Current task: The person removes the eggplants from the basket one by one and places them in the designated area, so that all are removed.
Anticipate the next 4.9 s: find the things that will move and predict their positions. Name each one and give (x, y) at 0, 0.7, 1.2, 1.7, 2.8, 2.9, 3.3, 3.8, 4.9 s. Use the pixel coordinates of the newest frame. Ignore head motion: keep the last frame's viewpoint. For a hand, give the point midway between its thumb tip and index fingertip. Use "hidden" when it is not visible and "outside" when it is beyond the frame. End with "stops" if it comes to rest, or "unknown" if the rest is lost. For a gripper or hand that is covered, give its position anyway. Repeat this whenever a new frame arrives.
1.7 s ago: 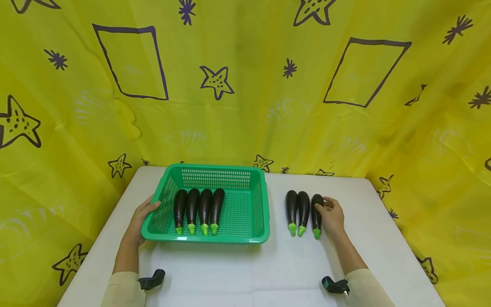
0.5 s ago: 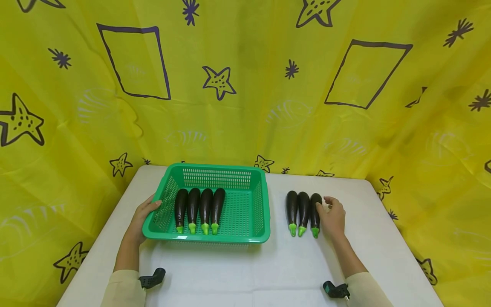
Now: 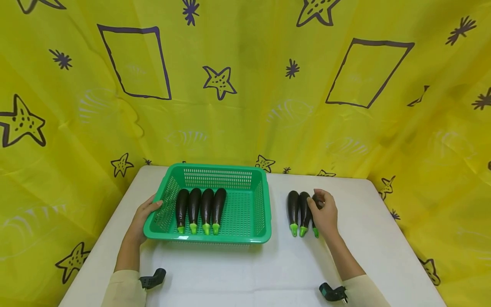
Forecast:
right hand: (317, 195) (292, 193) (275, 190) (258, 186) (227, 183) (226, 182) (223, 184) (223, 188) (224, 196)

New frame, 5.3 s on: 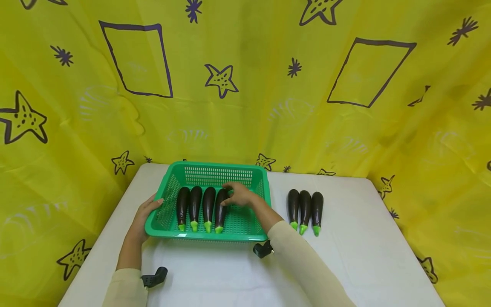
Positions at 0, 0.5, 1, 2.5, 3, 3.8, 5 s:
dark purple eggplant with green stem: (221, 209) (220, 208) (219, 207) (230, 200) (241, 197) (261, 197) (290, 205)
right hand: (225, 196) (222, 194) (221, 193) (234, 182) (247, 179) (269, 177) (298, 187)

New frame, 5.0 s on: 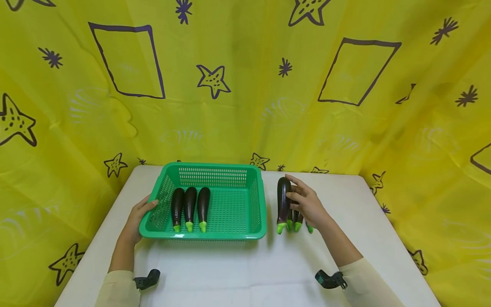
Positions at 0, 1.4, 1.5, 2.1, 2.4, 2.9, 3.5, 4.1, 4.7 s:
dark purple eggplant with green stem: (283, 203) (322, 210) (323, 211) (324, 211) (322, 208) (322, 209) stops
right hand: (291, 185) (334, 198) (334, 198) (335, 200) (333, 196) (332, 197) (330, 197) (328, 195) (325, 194)

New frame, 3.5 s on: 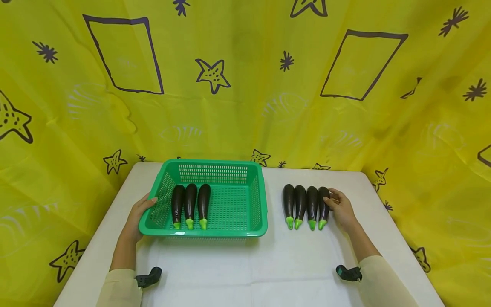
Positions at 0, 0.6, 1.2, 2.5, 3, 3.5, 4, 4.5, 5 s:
right hand: (331, 194) (330, 192) (327, 191) (324, 187) (309, 185) (292, 185) (273, 185) (256, 182) (239, 183)

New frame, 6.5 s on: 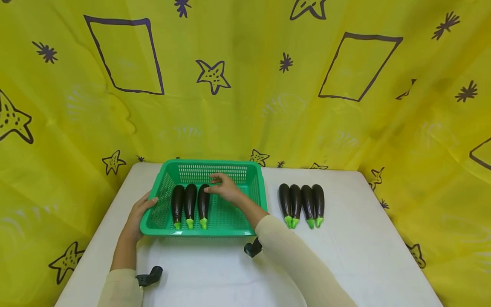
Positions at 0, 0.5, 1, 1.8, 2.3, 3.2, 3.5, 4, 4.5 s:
right hand: (210, 183) (208, 191) (208, 192) (206, 194) (206, 193) (204, 193) (204, 192) (204, 193) (205, 189)

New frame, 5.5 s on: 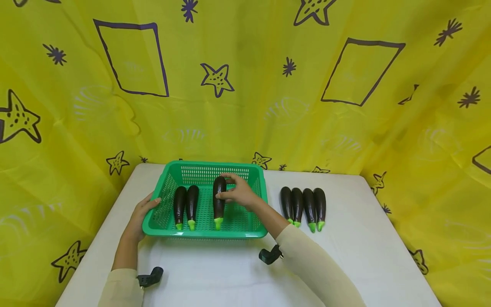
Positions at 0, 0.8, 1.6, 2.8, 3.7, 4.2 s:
dark purple eggplant with green stem: (219, 201) (234, 195) (254, 194) (294, 202) (318, 207) (330, 208)
right hand: (222, 185) (238, 179) (259, 176) (301, 187) (326, 194) (339, 197)

